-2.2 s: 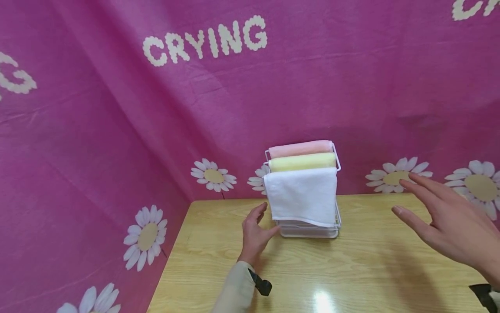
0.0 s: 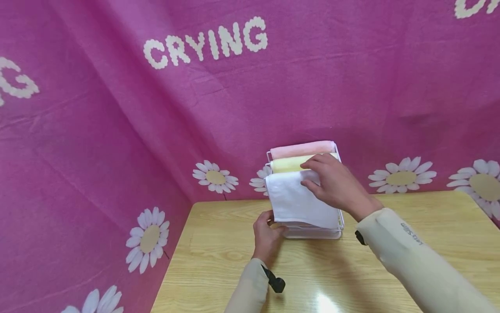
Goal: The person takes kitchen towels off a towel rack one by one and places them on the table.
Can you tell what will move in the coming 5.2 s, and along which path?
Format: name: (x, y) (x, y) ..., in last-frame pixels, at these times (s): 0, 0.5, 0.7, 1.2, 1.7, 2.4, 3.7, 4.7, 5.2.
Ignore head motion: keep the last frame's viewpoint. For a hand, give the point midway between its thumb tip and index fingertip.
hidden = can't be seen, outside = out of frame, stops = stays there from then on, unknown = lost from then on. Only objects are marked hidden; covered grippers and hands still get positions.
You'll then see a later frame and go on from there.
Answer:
white towel: (304, 199) (303, 199) (303, 199) (303, 197) (304, 191) (302, 180) (299, 164) (307, 191) (313, 218)
right hand: (303, 174) (301, 175) (302, 174) (302, 172) (300, 165) (299, 152) (297, 134) (306, 157) (314, 189)

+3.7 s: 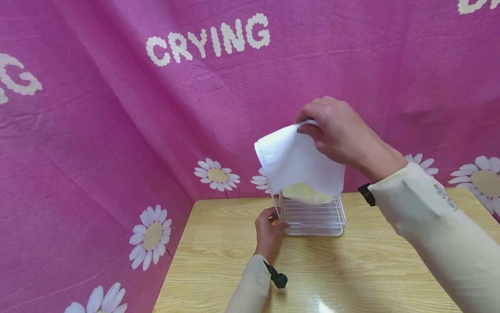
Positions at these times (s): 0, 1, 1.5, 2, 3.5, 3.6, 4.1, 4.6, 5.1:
white towel: (302, 161) (311, 187) (317, 214) (315, 232) (312, 234) (312, 235) (313, 240) (312, 249) (312, 256)
right hand: (300, 130) (310, 153) (318, 185) (315, 205) (310, 214) (311, 214) (313, 222) (314, 237) (315, 259)

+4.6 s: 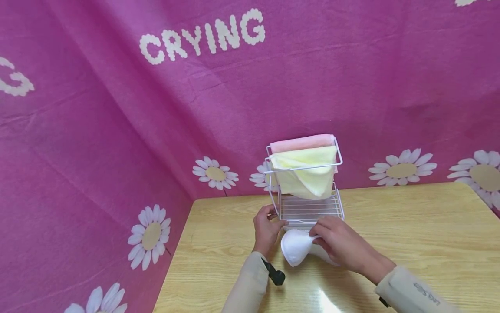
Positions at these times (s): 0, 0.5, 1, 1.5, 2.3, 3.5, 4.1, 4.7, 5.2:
white towel: (310, 246) (311, 253) (315, 258) (321, 267) (324, 273) stops
right hand: (313, 234) (314, 256) (317, 271) (325, 285) (330, 299) (319, 257) (313, 200) (305, 164) (299, 154)

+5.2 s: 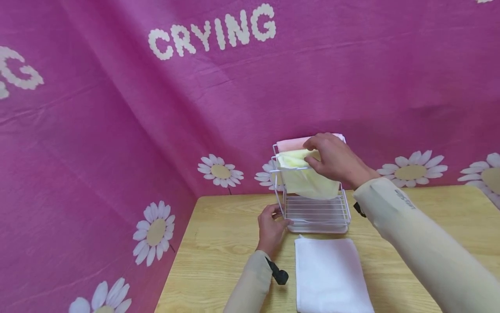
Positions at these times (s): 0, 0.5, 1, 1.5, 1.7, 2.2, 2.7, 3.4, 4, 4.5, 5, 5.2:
yellow towel: (309, 174) (309, 173) (309, 174) (309, 169) (310, 166) (309, 155) (311, 141) (329, 129) (372, 153) (393, 181) (395, 205) (396, 210)
right hand: (307, 153) (311, 152) (310, 153) (311, 149) (311, 145) (311, 132) (315, 115) (337, 90) (386, 113) (405, 146) (401, 177) (400, 184)

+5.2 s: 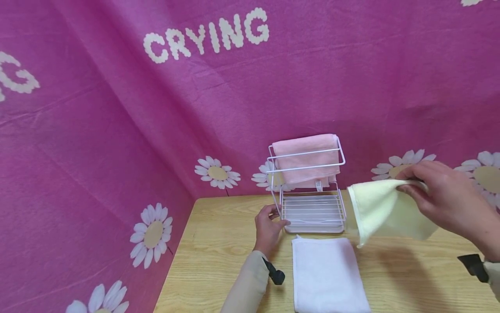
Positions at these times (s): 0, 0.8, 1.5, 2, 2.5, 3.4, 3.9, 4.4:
yellow towel: (390, 210) (383, 211) (388, 228) (393, 250) (405, 254) (396, 262) stops
right hand: (393, 183) (389, 191) (391, 214) (402, 246) (402, 277) unknown

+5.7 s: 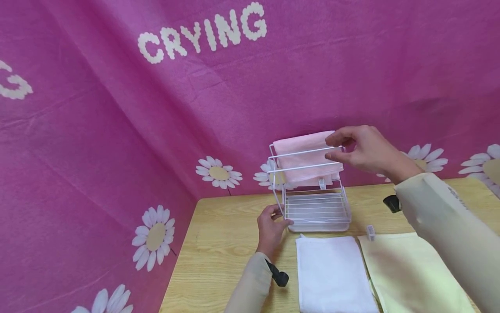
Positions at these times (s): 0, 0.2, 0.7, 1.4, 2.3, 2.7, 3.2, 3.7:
pink towel: (308, 158) (308, 158) (308, 158) (305, 160) (305, 160) (304, 156) (300, 138) (305, 119)
right hand: (325, 152) (318, 144) (307, 138) (306, 143) (307, 142) (304, 133) (301, 116) (307, 93)

